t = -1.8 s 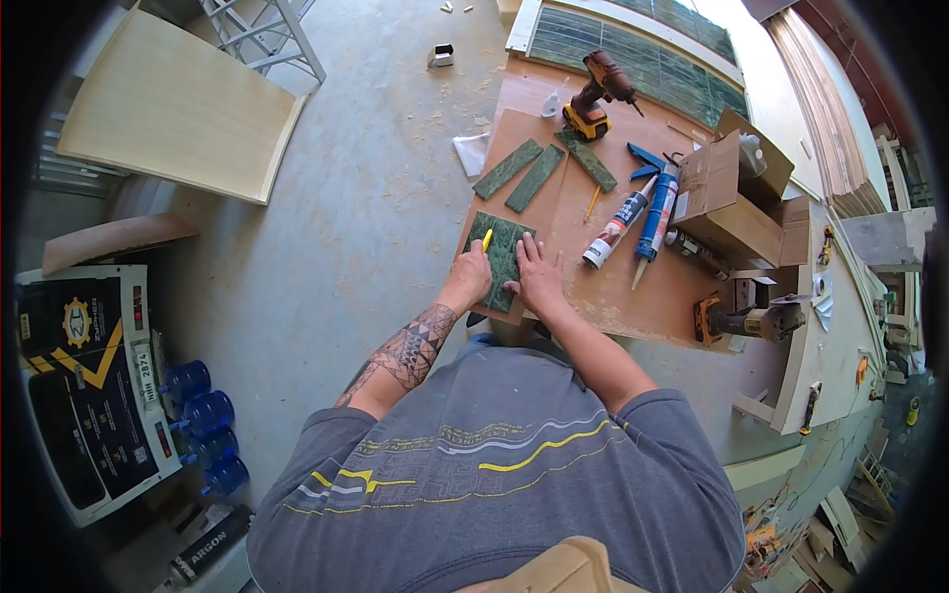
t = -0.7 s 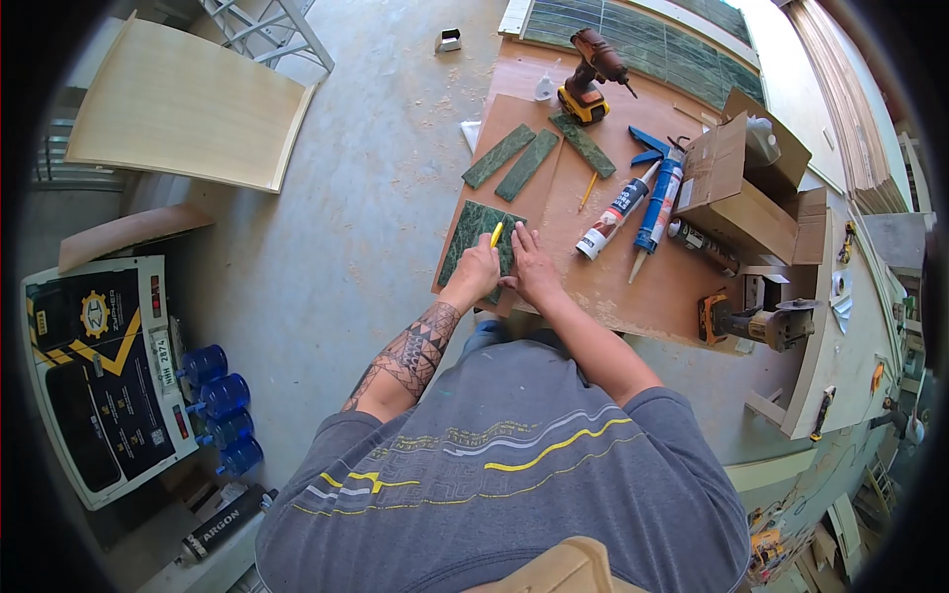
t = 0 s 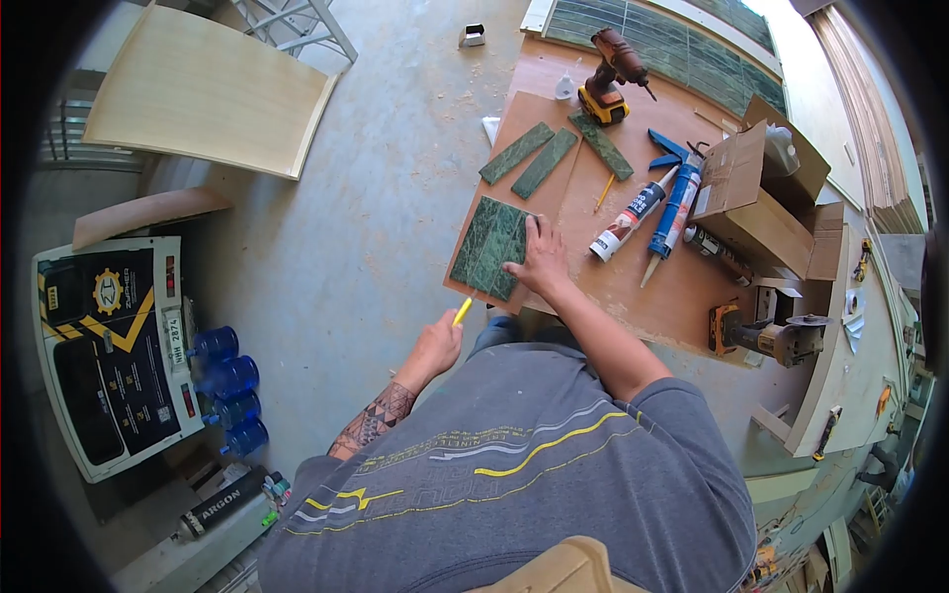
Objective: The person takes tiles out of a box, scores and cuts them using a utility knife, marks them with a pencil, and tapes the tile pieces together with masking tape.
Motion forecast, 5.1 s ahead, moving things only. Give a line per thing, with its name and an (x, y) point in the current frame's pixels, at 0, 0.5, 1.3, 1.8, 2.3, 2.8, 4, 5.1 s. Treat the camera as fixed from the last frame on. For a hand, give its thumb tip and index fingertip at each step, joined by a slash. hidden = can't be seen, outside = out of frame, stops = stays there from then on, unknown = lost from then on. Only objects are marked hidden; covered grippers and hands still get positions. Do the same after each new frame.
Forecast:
yellow utility knife: (461, 311) (470, 243) (473, 233) (485, 242) stops
green marble tile strip: (473, 240) (487, 237) (525, 210) (528, 218) (531, 174) (520, 12) (632, 172) outside
green marble tile strip: (513, 254) (528, 280) (564, 273) stops
yellow pencil: (603, 193) (603, 193) (603, 193) (603, 193) (603, 193) (603, 193) hidden (585, 87)
left hand: (460, 323)/(455, 311) (493, 276)/(463, 250) (480, 263)/(465, 230) (364, 258)/(368, 245) (345, 240)/(351, 235) (346, 127)/(350, 126) (451, 16)/(454, 21) outside
right hand: (510, 271)/(532, 214) (538, 254)/(552, 226) (495, 253)/(532, 215) (524, 251)/(540, 238) (541, 186)/(548, 183) (511, 37)/(527, 34) (604, 202)/(627, 212) outside

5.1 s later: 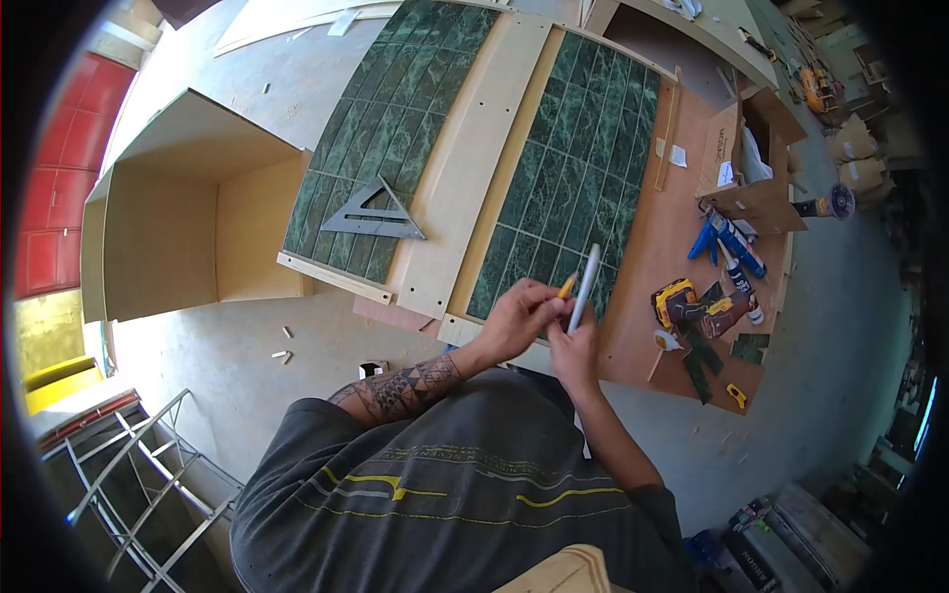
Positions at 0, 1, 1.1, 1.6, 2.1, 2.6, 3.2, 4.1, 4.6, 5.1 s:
green marble tile strip: (584, 289) (475, 268) (474, 267) (474, 266) (473, 267) (473, 266) (474, 265) (472, 265) (472, 266) (517, 272)
yellow pencil: (566, 288) (452, 263) (452, 246) (456, 235) (454, 233) (457, 234) (456, 232) (459, 234) (439, 218) (447, 241)
left hand: (558, 303)/(559, 294) (452, 235)/(462, 224) (460, 223)/(470, 217) (482, 216)/(483, 213) (487, 219)/(484, 214) (487, 219)/(485, 217) (486, 216)/(486, 213) (487, 220)/(486, 218) (474, 199)/(476, 196) (484, 237)/(489, 236)
right hand: (547, 313)/(559, 312) (473, 284)/(485, 277) (471, 284)/(484, 276) (472, 283)/(485, 276) (472, 283)/(485, 276) (471, 284)/(484, 277) (472, 282)/(484, 277) (472, 282)/(483, 277) (473, 283)/(484, 277) (541, 291)/(541, 275)

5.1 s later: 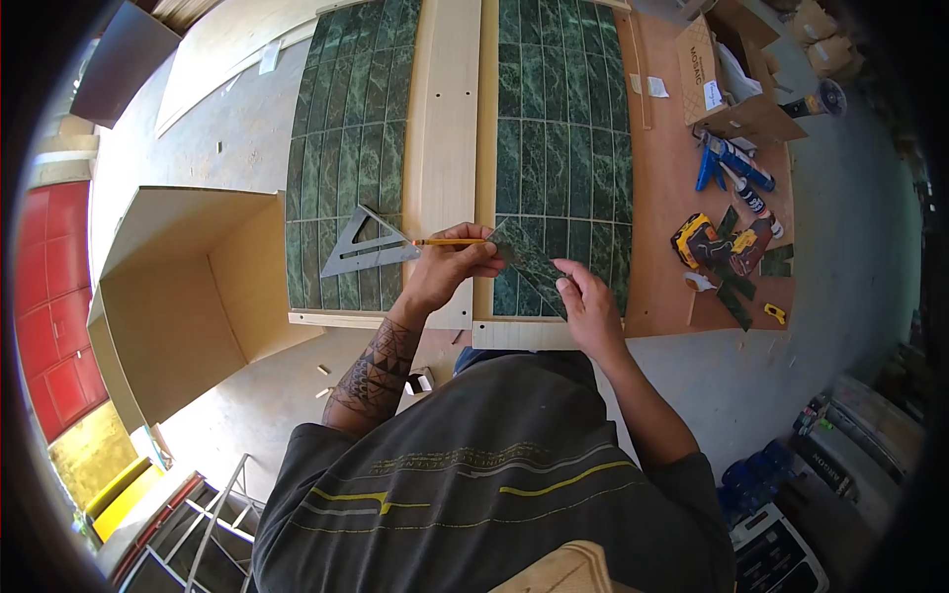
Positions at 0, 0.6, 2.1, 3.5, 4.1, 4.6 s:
green marble tile strip: (534, 268) (666, 307) (509, 380) (697, 409) (759, 427) (790, 309)
yellow pencil: (449, 242) (568, 349) (452, 461) (645, 368) (667, 311) (667, 311)
left hand: (489, 243)/(493, 239) (598, 327)/(597, 325) (481, 456)/(487, 446) (632, 377)/(632, 361) (707, 341)/(708, 327) (779, 321)/(790, 302)
right hand: (563, 281)/(559, 263) (674, 310)/(662, 297) (499, 362)/(518, 371) (709, 406)/(700, 399) (767, 428)/(761, 422) (816, 354)/(812, 344)

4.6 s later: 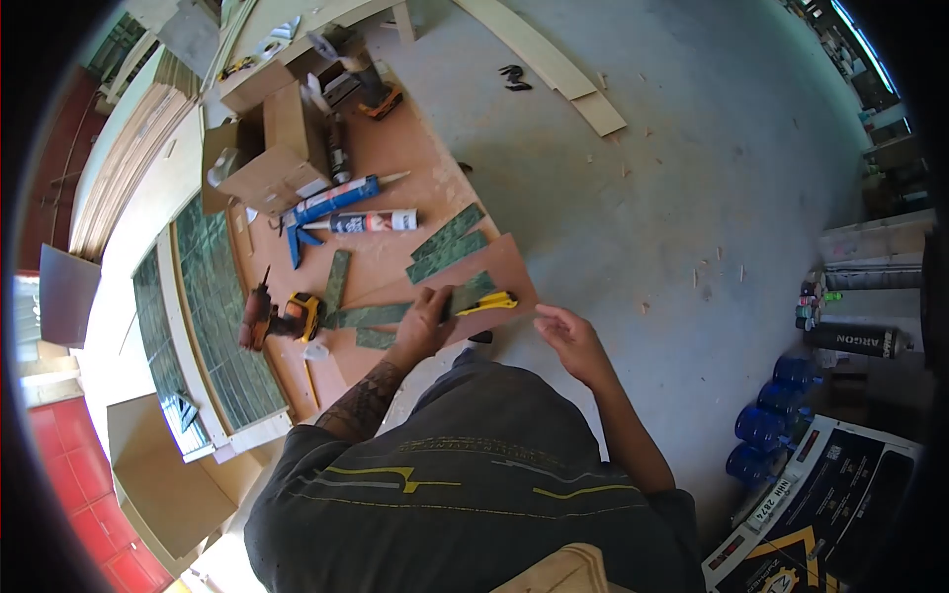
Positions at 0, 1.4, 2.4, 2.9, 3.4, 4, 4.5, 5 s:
masking tape roll: hidden hidden (270, 46) (270, 46) (270, 46) (268, 46) (271, 46) outside
left hand: (455, 321)/(452, 290) (520, 152)/(514, 153) (455, 16)/(448, 24) (381, 15)/(377, 23) (350, 38)/(347, 46) (341, 31)/(345, 40) (327, 12)/(327, 23) outside
right hand: (542, 327)/(541, 313) outside outside outside (424, 17)/(431, 18) (277, 48)/(277, 49) (274, 43)/(276, 41) outside

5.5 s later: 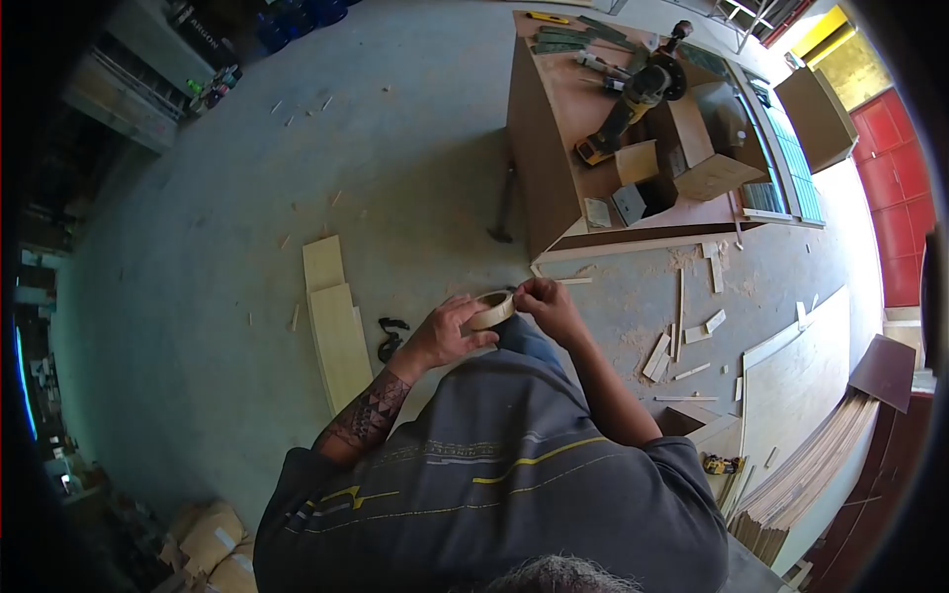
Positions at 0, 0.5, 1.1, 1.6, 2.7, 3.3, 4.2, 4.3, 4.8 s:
masking tape roll: (491, 308) (431, 128) (378, 55) (374, 12) hidden outside outside outside (647, 6)
left hand: (492, 331)/(485, 310) (438, 138)/(432, 142) (391, 59)/(382, 67) (382, 15)/(375, 20) outside outside outside outside/(609, 1) (644, 5)/(641, 8)
right hand: (518, 296)/(518, 297) (465, 122)/(464, 119) (415, 62)/(415, 59) (387, 22)/(391, 22) outside (496, 51)/(490, 52) outside outside outside

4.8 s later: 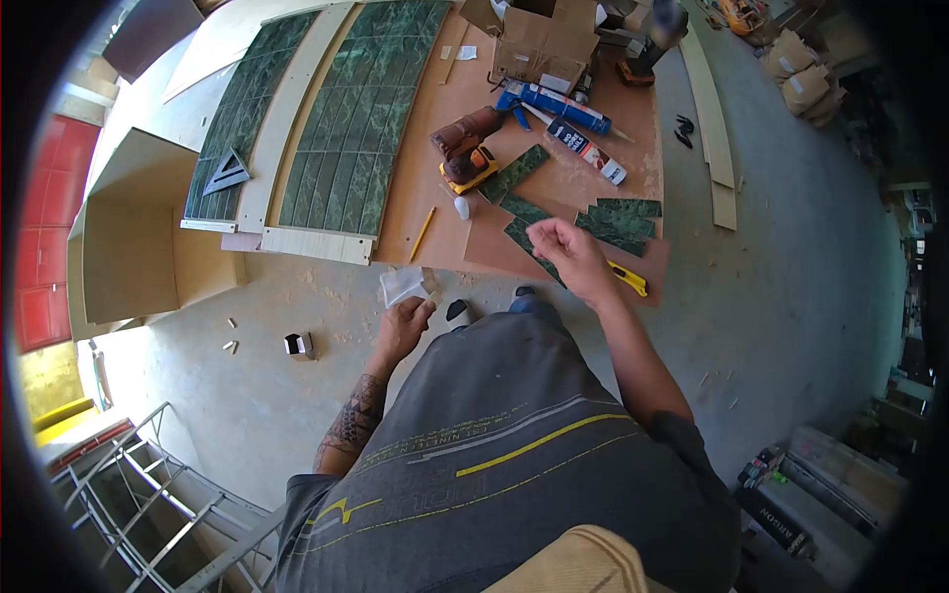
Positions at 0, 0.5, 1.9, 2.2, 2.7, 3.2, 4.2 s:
green marble tile strip: (526, 242) (540, 256) (536, 249) (522, 251) (502, 272) (502, 265) (510, 246)
masking tape roll: (426, 302) (464, 264) (483, 244) (464, 253) (463, 304) (471, 309) (477, 272)
left hand: (431, 304)/(428, 313) (466, 275)/(465, 265) (485, 267)/(484, 231) (470, 257)/(468, 243) (484, 264)/(478, 270) (485, 263)/(483, 270) (479, 274)/(465, 250)
right hand: (535, 249)/(537, 240) (557, 284)/(574, 273) (507, 249)/(514, 248) (485, 249)/(497, 242) (519, 245)/(503, 243) (500, 268)/(494, 251) (513, 235)/(510, 236)

